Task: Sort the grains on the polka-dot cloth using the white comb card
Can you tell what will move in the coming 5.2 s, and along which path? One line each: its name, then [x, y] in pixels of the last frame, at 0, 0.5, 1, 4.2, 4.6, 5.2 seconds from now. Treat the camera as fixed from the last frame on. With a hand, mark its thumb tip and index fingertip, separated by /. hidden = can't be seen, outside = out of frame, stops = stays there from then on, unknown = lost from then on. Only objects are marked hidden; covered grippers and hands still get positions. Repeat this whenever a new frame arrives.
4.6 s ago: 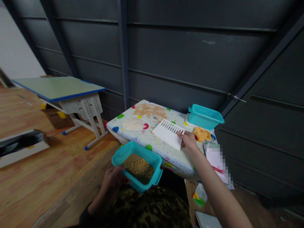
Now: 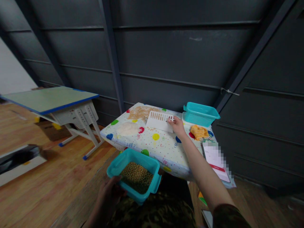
white slotted comb card: [160, 122] [159, 123] [160, 122] [169, 141] [167, 142] [167, 138]
right hand: [165, 119]/[169, 121] [165, 120]/[168, 122] [165, 119]/[169, 122] [175, 137]/[176, 138] [174, 139]/[175, 140] [172, 135]/[174, 138]

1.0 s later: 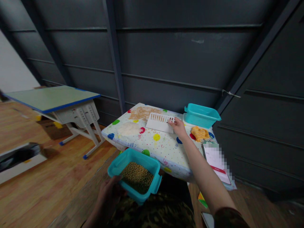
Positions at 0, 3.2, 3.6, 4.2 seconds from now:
white slotted comb card: [161, 123] [170, 142] [168, 143] [168, 139]
right hand: [166, 120]/[169, 123] [176, 138]/[177, 139] [175, 139]/[176, 141] [173, 136]/[175, 139]

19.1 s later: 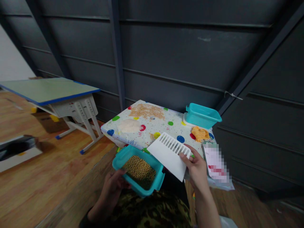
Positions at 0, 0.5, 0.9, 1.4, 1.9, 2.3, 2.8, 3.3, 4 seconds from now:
white slotted comb card: [170, 155] [167, 148] [176, 143] [168, 141] [175, 138] [170, 141] [166, 145] [172, 139] [169, 137]
right hand: [179, 150]/[181, 146] [177, 143]/[179, 139] [183, 140]/[187, 136] [174, 138]/[178, 134] [181, 137]/[185, 133] [177, 138]/[180, 135] [173, 141]/[177, 137] [179, 138]/[183, 135] [176, 136]/[180, 132]

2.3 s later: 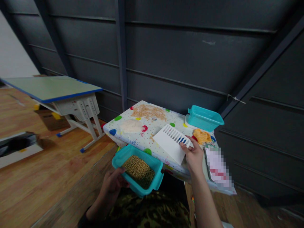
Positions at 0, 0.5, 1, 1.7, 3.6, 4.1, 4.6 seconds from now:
white slotted comb card: [172, 142] [167, 146] [174, 141] [171, 139] [173, 138] [166, 138] [159, 146]
right hand: [179, 140]/[182, 137] [176, 142]/[179, 139] [181, 140]/[185, 137] [178, 137]/[181, 134] [179, 138]/[183, 134] [174, 136]/[176, 132] [166, 142]/[169, 137]

